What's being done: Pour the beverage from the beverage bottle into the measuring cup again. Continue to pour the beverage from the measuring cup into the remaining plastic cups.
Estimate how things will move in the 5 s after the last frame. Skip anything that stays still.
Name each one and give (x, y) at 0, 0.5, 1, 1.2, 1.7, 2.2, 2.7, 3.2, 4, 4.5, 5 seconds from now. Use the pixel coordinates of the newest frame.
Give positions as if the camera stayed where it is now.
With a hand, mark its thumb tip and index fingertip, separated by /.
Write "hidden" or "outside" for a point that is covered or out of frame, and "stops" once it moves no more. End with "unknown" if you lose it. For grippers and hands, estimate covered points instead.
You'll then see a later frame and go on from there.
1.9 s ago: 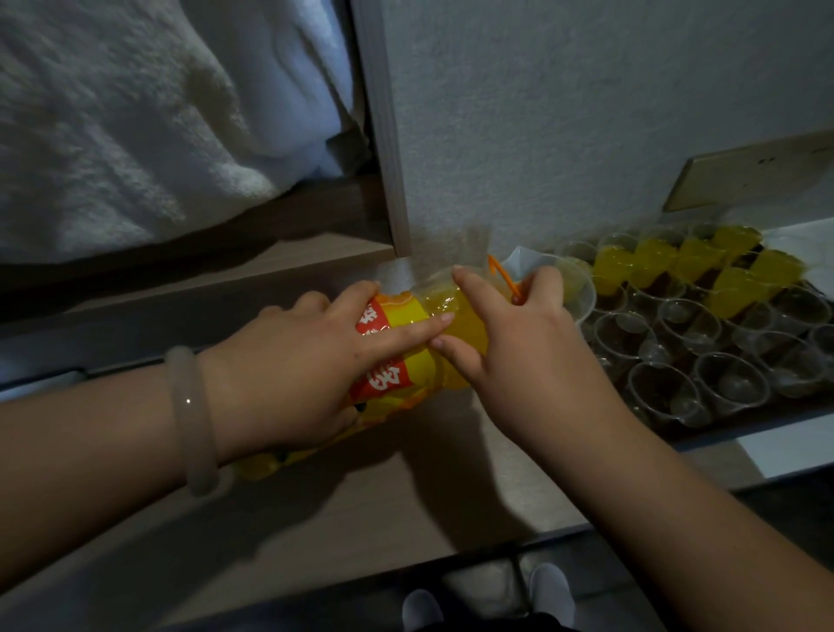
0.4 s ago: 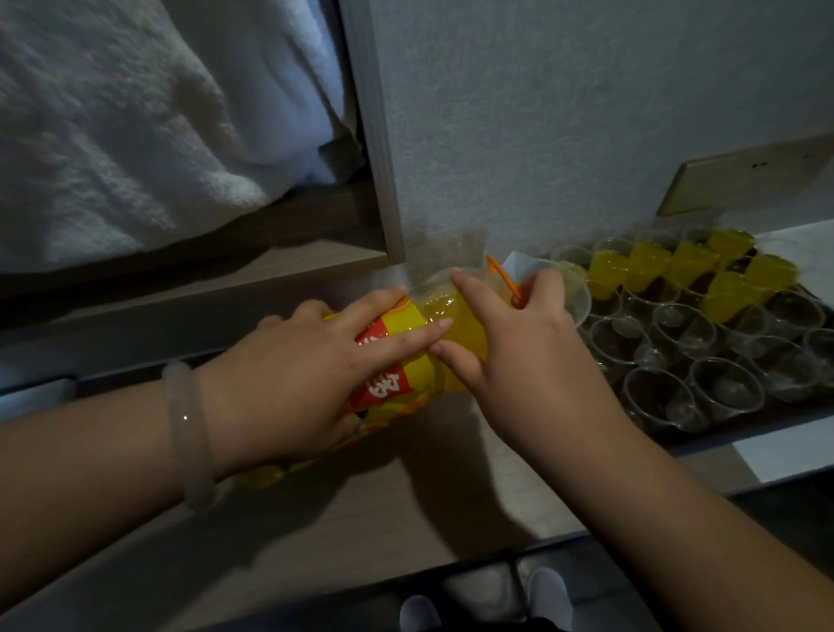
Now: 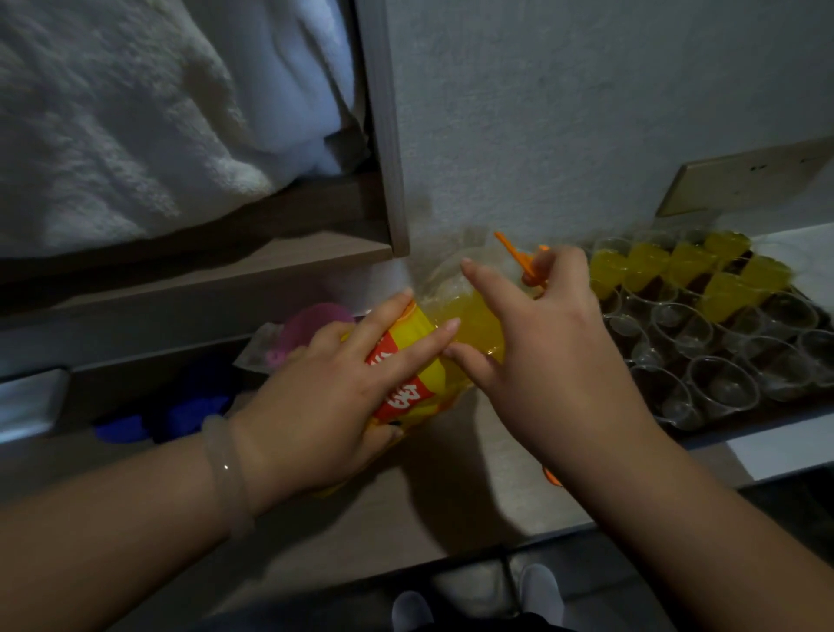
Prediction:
large juice bottle with orange handle: (417, 358) (444, 347) (440, 350) (432, 351) (416, 363) (402, 372) stops
clear plastic measuring cup: (544, 307) (544, 307) (544, 307) (544, 307) (544, 307) (544, 307) (544, 307) (535, 307) (621, 216) (705, 198) (812, 168)
left hand: (405, 435)/(451, 319) (423, 431)/(427, 347) (446, 429)/(407, 358) (443, 430)/(393, 352) (409, 444)/(363, 377) (373, 449)/(352, 401) (509, 456)/(542, 411) (570, 381)/(581, 332) (629, 283)/(631, 227) (657, 265)/(656, 218) (710, 242)/(689, 220)
right hand: (448, 345)/(461, 254) (488, 320)/(465, 285) (458, 328)/(443, 323) (428, 342)/(420, 342) (415, 369)/(411, 344) (424, 389)/(417, 345) (556, 344)/(591, 320) (551, 324)/(537, 366) (707, 200)/(702, 253) (817, 172)/(825, 212) outside

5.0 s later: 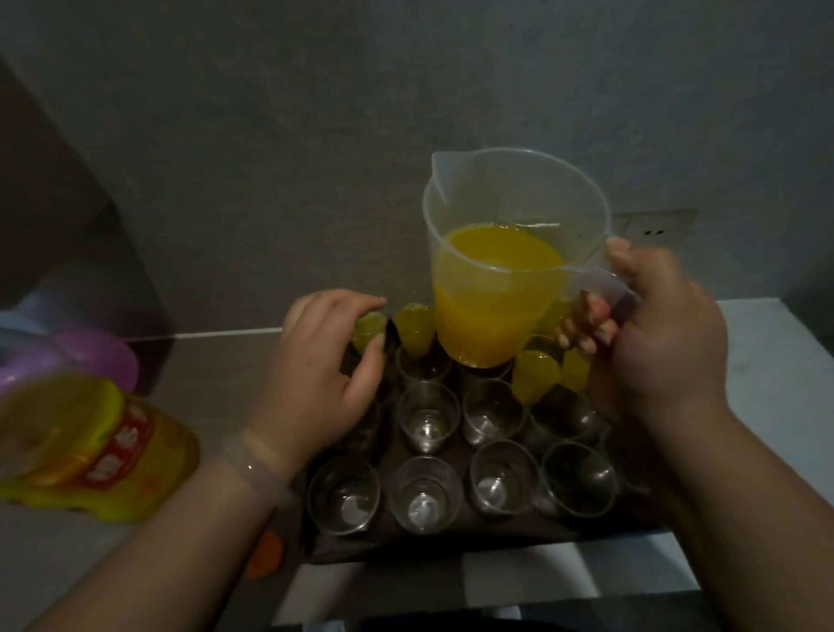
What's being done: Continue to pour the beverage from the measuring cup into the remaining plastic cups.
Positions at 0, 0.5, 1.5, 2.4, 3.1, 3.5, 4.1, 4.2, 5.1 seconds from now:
clear plastic measuring cup: (506, 261) (614, 248) (610, 236) (604, 239) (598, 237) (567, 244) (554, 258) (550, 261) (576, 266)
small clear plastic cup: (480, 364) (480, 364) (480, 364) (478, 356) (461, 271) (441, 274) (432, 277) (431, 279) (442, 291)
left hand: (376, 335)/(375, 302) (440, 342)/(430, 316) (468, 364)/(514, 318) (468, 365)/(508, 313) (478, 295)/(477, 219) (466, 299)/(449, 225) (457, 298)/(436, 224) (453, 298)/(434, 225) (466, 313)/(446, 243)
right hand: (603, 244)/(592, 313) (706, 243)/(700, 294) (692, 228)/(696, 276) (681, 232)/(690, 276) (675, 224)/(680, 266) (634, 182)/(656, 213) (568, 170)/(603, 204) (557, 168)/(587, 203) (551, 168)/(592, 204)

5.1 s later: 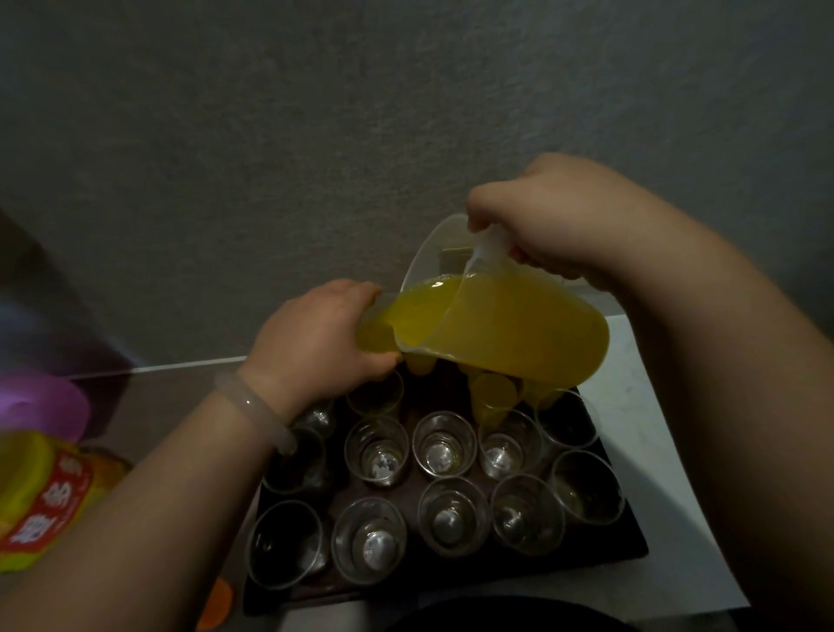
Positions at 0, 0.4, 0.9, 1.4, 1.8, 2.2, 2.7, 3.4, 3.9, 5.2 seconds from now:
clear plastic measuring cup: (495, 310) (494, 310) (491, 294) (555, 255) (559, 261) (546, 266) (551, 269) (513, 275) (494, 285) (497, 301)
small clear plastic cup: (382, 327) (377, 321) (369, 314) (427, 339) (436, 364) (435, 381) (434, 386) stops
left hand: (405, 351)/(385, 278) (406, 343)/(380, 273) (396, 325)/(366, 260) (447, 365)/(447, 280) (437, 385)/(471, 320) (432, 393)/(473, 344) (438, 398)/(476, 356) (400, 382)/(381, 341) (403, 402)/(372, 359) (409, 395)/(382, 336)
right hand: (463, 211)/(502, 250) (492, 216)/(523, 252) (559, 228)/(573, 278) (654, 223)/(654, 270) (648, 233)/(654, 277) (626, 244)/(631, 289) (636, 252)/(620, 294) (600, 259)/(583, 302) (584, 270)/(570, 318) (594, 279)/(576, 332)

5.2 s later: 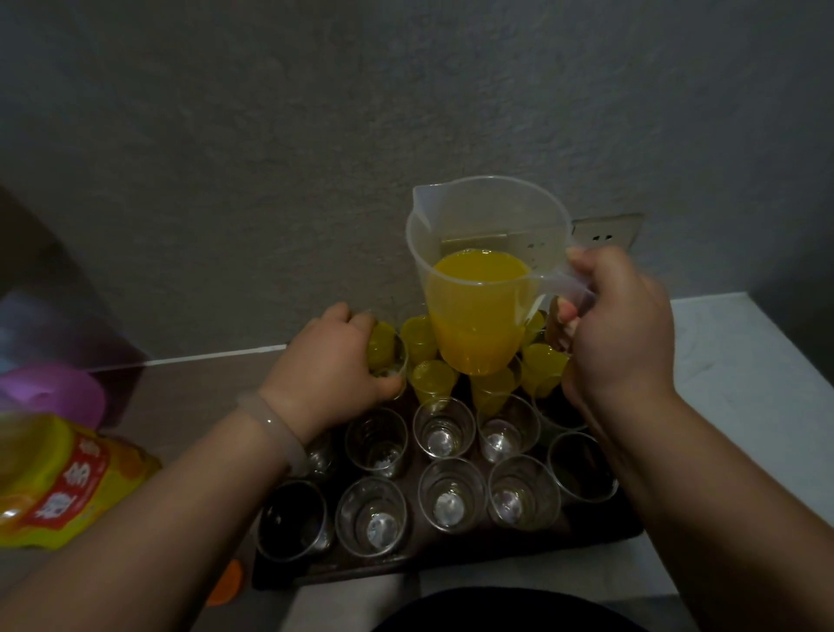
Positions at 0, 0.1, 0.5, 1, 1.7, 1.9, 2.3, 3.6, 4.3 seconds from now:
clear plastic measuring cup: (483, 276) (481, 277) (464, 279) (435, 305) (428, 303) (427, 296) (431, 290) (426, 290) (452, 248)
small clear plastic cup: (379, 361) (373, 349) (349, 303) (339, 317) (339, 322) (341, 321) (341, 322) (340, 317) (371, 340)
left hand: (406, 374)/(380, 320) (399, 362)/(376, 297) (375, 325)/(362, 246) (363, 338)/(357, 261) (357, 343)/(352, 265) (361, 346)/(354, 273) (360, 346)/(358, 271) (359, 334)/(353, 268) (381, 361)/(391, 284)
right hand: (573, 253)/(555, 301) (568, 255)/(555, 302) (555, 233)/(548, 280) (463, 219)/(481, 271) (406, 203)/(426, 237) (390, 205)/(419, 239) (379, 201)/(411, 232) (459, 202)/(473, 237) (534, 190)/(522, 235)

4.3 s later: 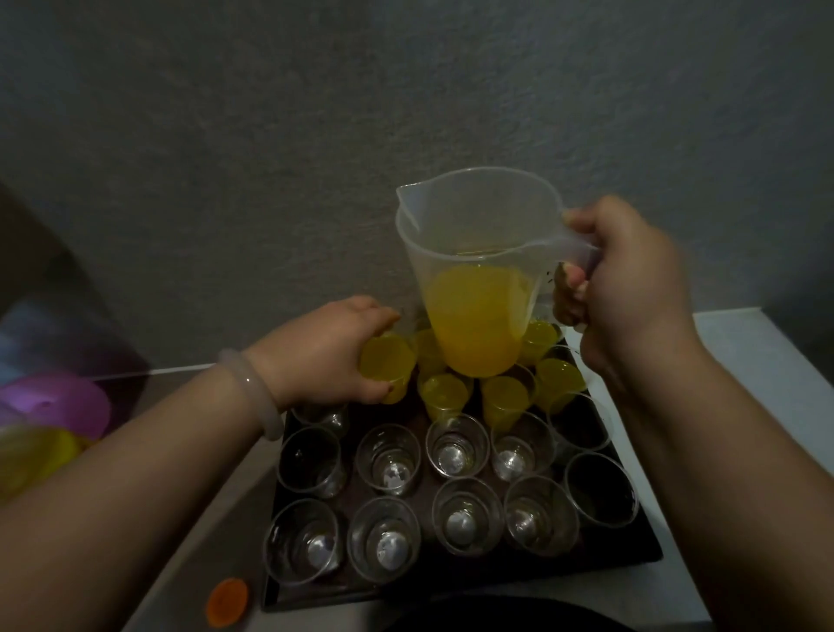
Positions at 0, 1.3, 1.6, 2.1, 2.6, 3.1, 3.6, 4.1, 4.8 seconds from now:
clear plastic measuring cup: (480, 271) (471, 302) (458, 308) (415, 312) (404, 320) (404, 322) (359, 320) (336, 363) (327, 362)
small clear plastic cup: (386, 358) (383, 393) (382, 394) (376, 403) stops
small clear plastic cup: (322, 413) (322, 413) (322, 413) (322, 413) (315, 414) (309, 418) (290, 382) (241, 369) (253, 367)
left hand: (398, 382)/(409, 302) (379, 409)/(419, 360) (378, 408)/(418, 356) (328, 364)/(323, 325) (348, 407)/(314, 380) (338, 402)/(309, 385) (318, 390)/(288, 350) (273, 385)/(265, 307) (287, 384)/(285, 308)
right hand: (568, 213)/(556, 261) (553, 269)/(537, 310) (541, 274)/(519, 311) (500, 280)/(479, 324) (488, 279)/(465, 323) (483, 280)/(469, 319) (442, 278)/(432, 321) (375, 275)/(391, 313) (297, 262)/(313, 301)

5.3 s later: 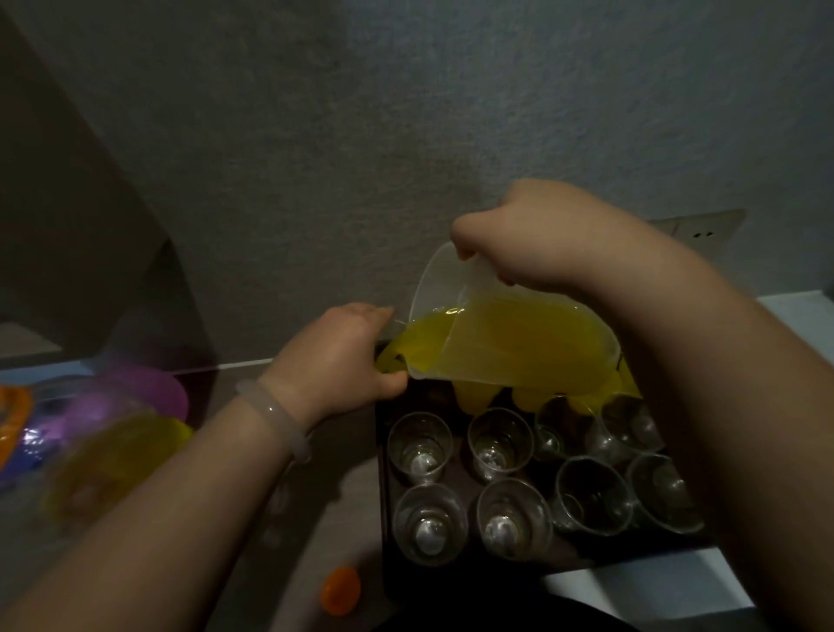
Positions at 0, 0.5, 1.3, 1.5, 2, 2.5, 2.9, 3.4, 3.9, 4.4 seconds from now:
clear plastic measuring cup: (508, 328) (512, 332) (503, 333) (492, 326) (491, 293) (512, 281) (525, 272) (518, 272) (518, 279) (521, 281)
small clear plastic cup: (395, 349) (395, 351) (389, 354) (385, 353) (401, 367) (419, 380) (419, 383) (419, 386) (421, 387) (426, 383)
left hand: (413, 370)/(399, 297) (413, 373)/(399, 302) (410, 373)/(395, 321) (411, 375)/(394, 328) (419, 396)/(418, 335) (418, 404)/(447, 343) (416, 401)/(454, 350) (415, 401)/(457, 353) (411, 401)/(457, 355) (412, 471)/(469, 404)
right hand: (450, 234)/(484, 269) (452, 235)/(483, 270) (475, 237)/(499, 293) (513, 233)/(542, 271) (568, 229)/(562, 263) (592, 235)/(579, 265) (605, 249)/(588, 271) (600, 243)/(574, 277) (602, 251)/(574, 286) (606, 256)/(591, 286)

